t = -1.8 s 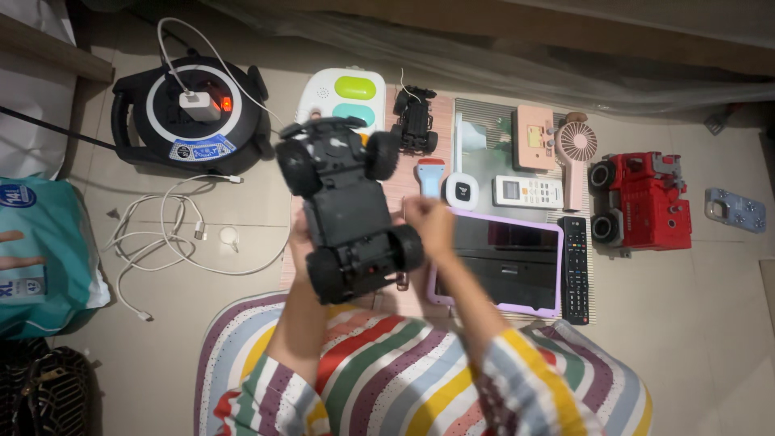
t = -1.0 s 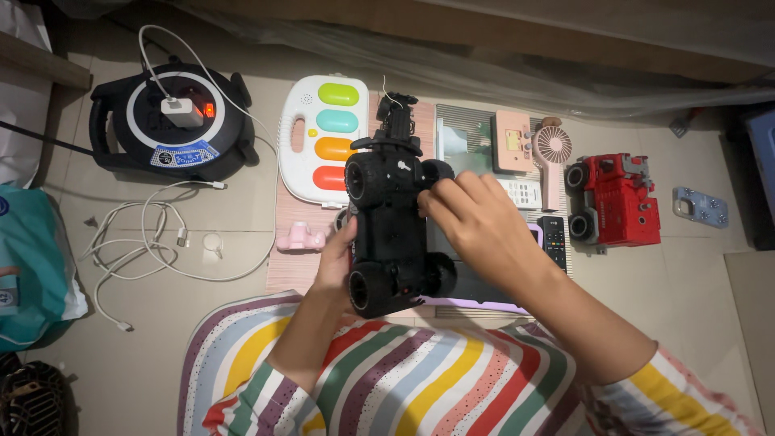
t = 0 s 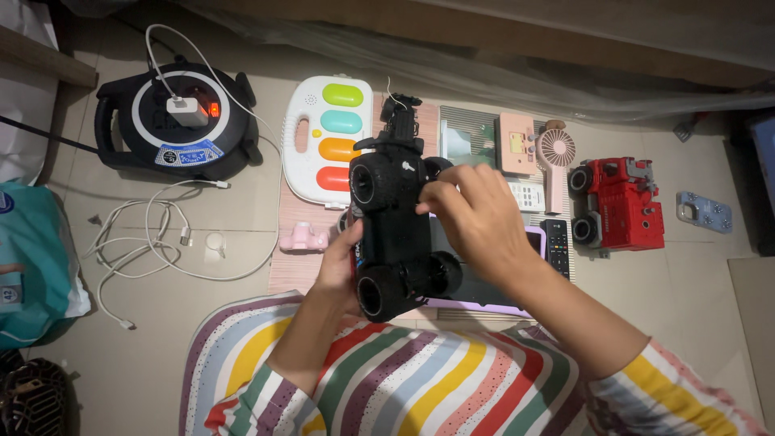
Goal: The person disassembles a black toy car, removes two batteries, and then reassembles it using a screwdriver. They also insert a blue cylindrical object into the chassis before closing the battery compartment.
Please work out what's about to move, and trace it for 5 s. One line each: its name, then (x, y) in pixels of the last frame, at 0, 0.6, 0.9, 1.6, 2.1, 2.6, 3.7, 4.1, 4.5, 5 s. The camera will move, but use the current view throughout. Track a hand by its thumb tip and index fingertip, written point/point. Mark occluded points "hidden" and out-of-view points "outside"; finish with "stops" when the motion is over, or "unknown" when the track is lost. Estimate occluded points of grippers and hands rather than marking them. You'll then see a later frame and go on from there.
large black toy car: (396, 231) (394, 232) (394, 234) (386, 232) (345, 219) (363, 220) (381, 229) stops
screwdriver with clear and red handle: hidden hidden hidden hidden (393, 240) (495, 205) (489, 250) stops
left hand: (358, 221)/(400, 215) (357, 220)/(398, 215) (357, 224)/(399, 219) (347, 222)/(383, 212) (305, 210)/(338, 201) (317, 212)/(353, 203) (341, 221)/(381, 203) (343, 221)/(381, 204) (342, 220)/(381, 200) (344, 223)/(386, 206)
right hand: (425, 204)/(428, 197) (423, 210)/(425, 198) (425, 215)/(426, 204) (489, 191)/(480, 202) (378, 284)/(365, 260) (501, 221)/(501, 216) (513, 265)/(509, 238) stops

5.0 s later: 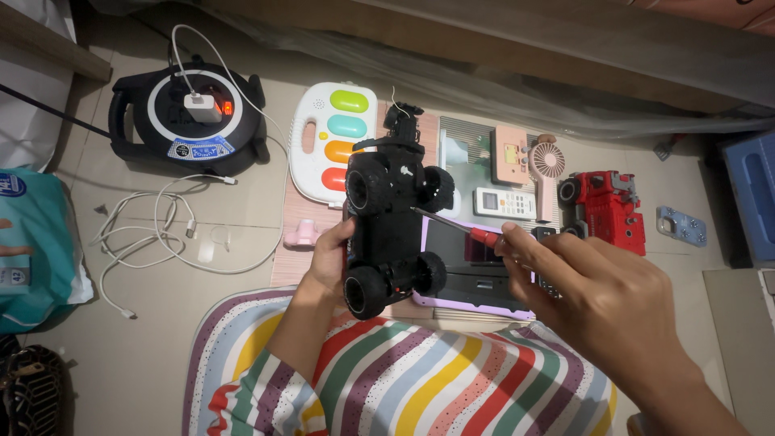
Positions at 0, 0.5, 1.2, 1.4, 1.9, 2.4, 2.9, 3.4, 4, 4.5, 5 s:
screwdriver with clear and red handle: (494, 240) (494, 245) (494, 247) (496, 236) (492, 232) (490, 233) (491, 232) (489, 228) (482, 226) (476, 223) (477, 220)
right hand: (514, 257)/(509, 232) (517, 283)/(520, 255) (517, 286)/(540, 252) (536, 264)/(549, 240) (534, 264)/(559, 235) (536, 262)/(569, 252) (535, 259)/(564, 242) (540, 261)/(566, 221) (526, 264)/(573, 218) (525, 254)/(558, 219) (522, 261)/(560, 226)

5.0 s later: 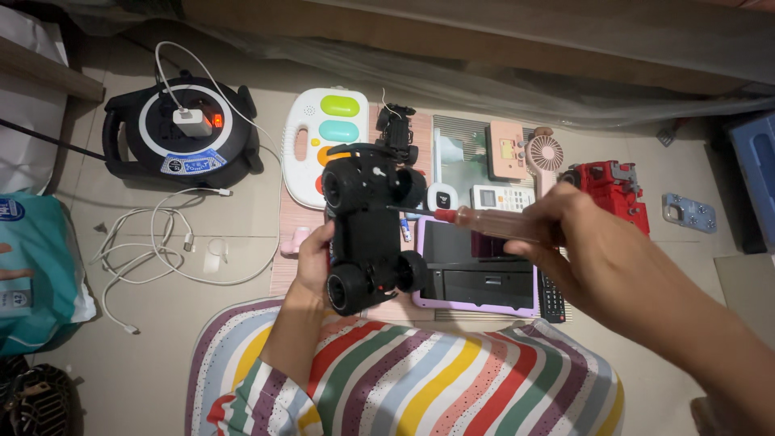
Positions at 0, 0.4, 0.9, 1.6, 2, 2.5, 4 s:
large black toy car: (367, 229) (371, 231) (367, 229) (374, 236) (363, 231) (375, 248) (353, 219)
screwdriver with clear and red handle: (463, 218) (461, 220) (457, 220) (469, 231) (460, 237) (473, 243) (390, 265)
left hand: (333, 220)/(371, 209) (338, 224)/(378, 217) (335, 222)/(374, 214) (341, 228)/(376, 218) (334, 229)/(367, 220) (354, 245)/(375, 242) (327, 212)/(354, 205)
right hand: (509, 257)/(547, 219) (507, 257)/(550, 210) (506, 266)/(545, 220) (502, 249)/(550, 244) (497, 269)/(486, 227) (488, 265)/(496, 256) (382, 273)/(389, 285)

